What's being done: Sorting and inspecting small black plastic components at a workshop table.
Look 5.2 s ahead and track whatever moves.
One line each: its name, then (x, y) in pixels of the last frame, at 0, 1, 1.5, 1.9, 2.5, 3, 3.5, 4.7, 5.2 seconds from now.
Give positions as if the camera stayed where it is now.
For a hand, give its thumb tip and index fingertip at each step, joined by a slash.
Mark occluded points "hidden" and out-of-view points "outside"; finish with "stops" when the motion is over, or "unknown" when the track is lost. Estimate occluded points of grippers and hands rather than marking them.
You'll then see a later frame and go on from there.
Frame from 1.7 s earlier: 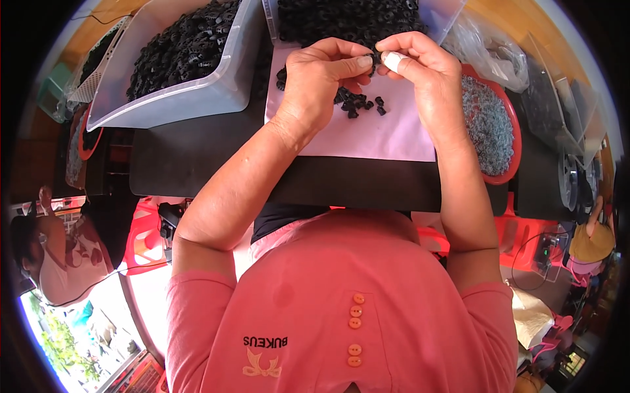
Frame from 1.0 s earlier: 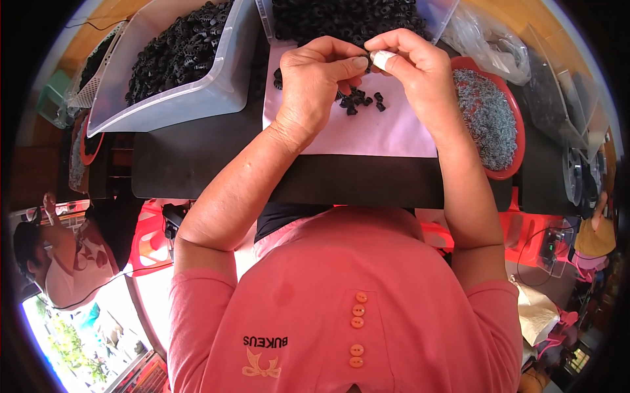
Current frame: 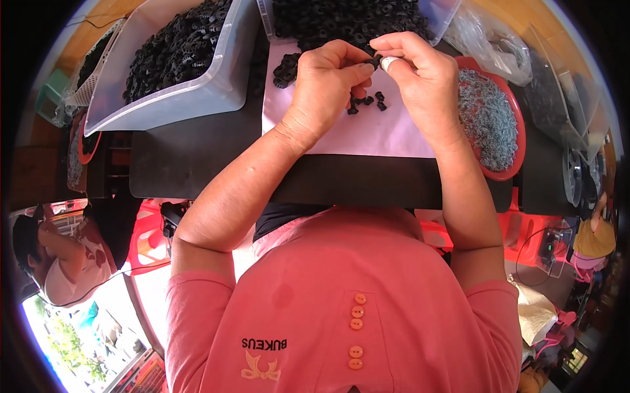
black plastic clip part: (376, 60) (388, 54) (365, 46) (374, 54) hidden hidden hidden hidden hidden
left hand: (370, 68)/(370, 68) (387, 62)/(380, 54) (352, 45)/(357, 46) (365, 57)/(368, 60) outside (394, 66)/(404, 60) (374, 55)/(373, 49) (315, 76)/(295, 43) (325, 75)/(304, 39)
right hand: (397, 60)/(379, 44) (404, 51)/(398, 29) (377, 61)/(373, 25) (375, 67)/(381, 52) (427, 31)/(433, 20) (440, 36)/(440, 31) (437, 39)/(438, 35) (389, 57)/(386, 53) (402, 52)/(400, 48)

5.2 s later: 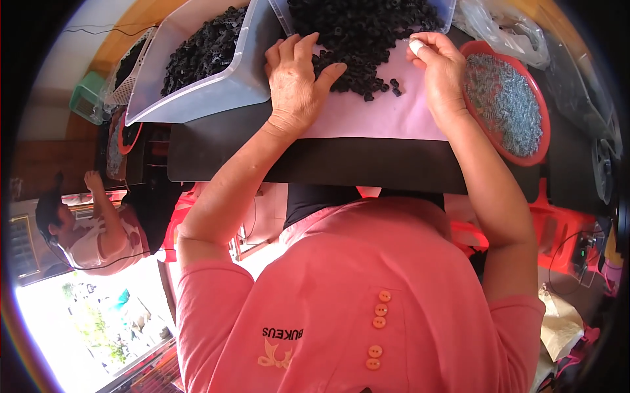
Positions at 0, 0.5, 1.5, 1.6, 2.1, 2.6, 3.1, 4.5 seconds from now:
left hand: (342, 69)/(319, 38) (359, 71)/(337, 44) (295, 67)/(297, 31) (296, 70)/(299, 33) (291, 72)/(296, 51) (308, 48)/(320, 26) (282, 91)/(284, 78) (281, 96)/(277, 94)
right hand: (412, 43)/(410, 39) (408, 47)/(405, 42) (405, 47)/(401, 44) (405, 49)/(401, 45) (401, 50)/(398, 49) stops

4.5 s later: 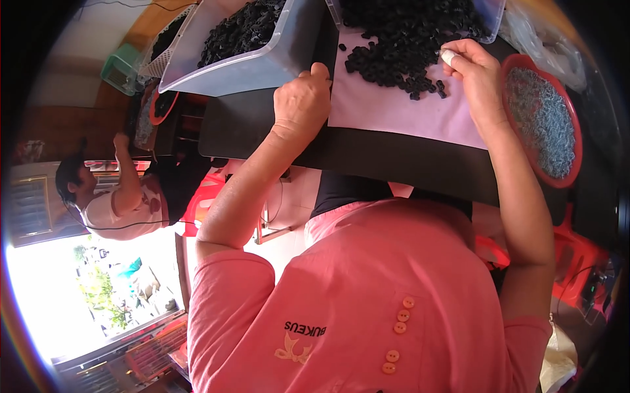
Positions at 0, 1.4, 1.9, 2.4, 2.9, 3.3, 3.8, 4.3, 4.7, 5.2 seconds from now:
left hand: (323, 83)/(319, 81) (340, 38)/(345, 25) (303, 33)/(275, 54) (315, 26)/(290, 42) (309, 20)/(287, 35) (315, 10)/(293, 26) (313, 6)/(290, 21) outside/(293, 12) (326, 11)/(315, 5) (377, 77)/(376, 64)

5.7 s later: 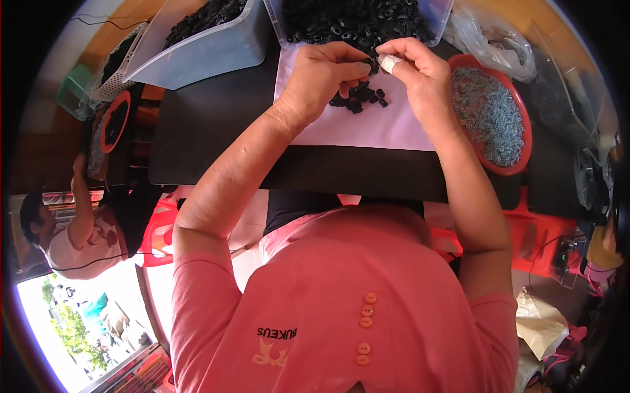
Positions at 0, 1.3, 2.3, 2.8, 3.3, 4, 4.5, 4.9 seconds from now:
black plastic clip part: (372, 65) (348, 52) (363, 69) (363, 70) (363, 70) (366, 71) stops
small metal spring: hidden hidden hidden hidden hidden hidden (454, 82) (449, 68)
left hand: (364, 67)/(368, 64) (343, 53)/(346, 52) (361, 72)/(361, 67) (360, 73)/(361, 68) (361, 73)/(362, 67) (364, 73)/(366, 68) stops
right hand: (388, 60)/(380, 51) (467, 86)/(462, 81) (464, 92)/(460, 86) (465, 91)/(461, 86) (464, 91)/(460, 84) (466, 87)/(463, 84) (457, 85)/(457, 81) (454, 71)/(453, 69)

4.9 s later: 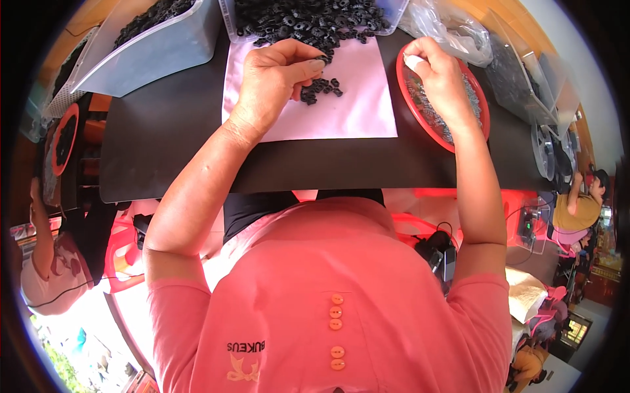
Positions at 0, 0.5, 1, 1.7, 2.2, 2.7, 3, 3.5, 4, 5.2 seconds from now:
black plastic clip part: (324, 60) (319, 58) (325, 60) (324, 62) (316, 54) (299, 40) (306, 43) (318, 49) (315, 49) (312, 53)
small black plastic piece: hidden hidden hidden hidden (339, 92) (339, 92) (335, 90) (334, 54) (322, 40) (315, 49)
small metal spring: (405, 56) (326, 56) (329, 55) (323, 60) (315, 51) (298, 38) (305, 41) (316, 46) (313, 46) hidden
left hand: (319, 63)/(321, 58) (316, 60)/(317, 56) (322, 68)/(320, 62) (323, 70)/(321, 64) (312, 55)/(315, 51) (293, 43)/(295, 40) (302, 45)/(302, 43) (313, 50)/(316, 48) (308, 50)/(310, 48) (310, 54)/(310, 52)
right hand: (410, 59)/(409, 56) (332, 57)/(334, 54) (339, 56)/(331, 48) (344, 57)/(328, 48) (410, 58)/(399, 48) (352, 84)/(351, 83) (343, 95)/(345, 92) (344, 57)/(343, 53) (331, 41)/(321, 33) (332, 49)/(316, 40)

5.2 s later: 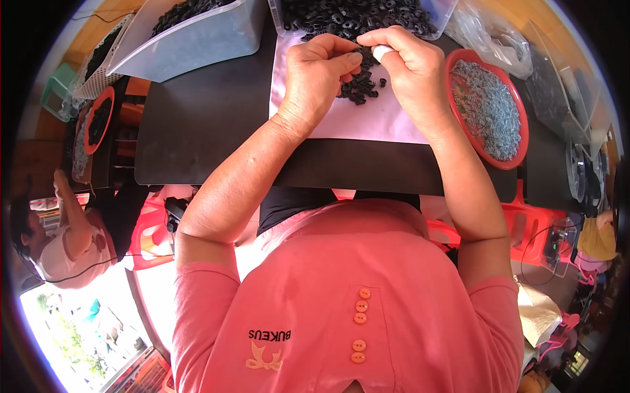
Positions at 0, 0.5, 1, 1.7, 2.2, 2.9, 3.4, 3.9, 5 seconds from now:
black plastic clip part: (362, 53) (367, 58) (363, 51) (368, 55) outside hidden hidden hidden hidden
small black plastic piece: (367, 50) (369, 56) (363, 49) (368, 54) outside hidden hidden hidden hidden
left hand: (360, 54)/(359, 52) (365, 62)/(365, 59) (359, 51)/(359, 54) (364, 56)/(360, 60) outside (466, 376)/(502, 329) (524, 360)/(549, 322) outside/(529, 375) (311, 218)/(316, 212)
right hand: (382, 51)/(367, 41) (383, 56)/(370, 46) (379, 57)/(366, 31) (366, 62)/(370, 48) (369, 50)/(385, 23) (377, 55)/(374, 50) (370, 45)/(370, 39) (356, 51)/(359, 51) (380, 44)/(382, 37)

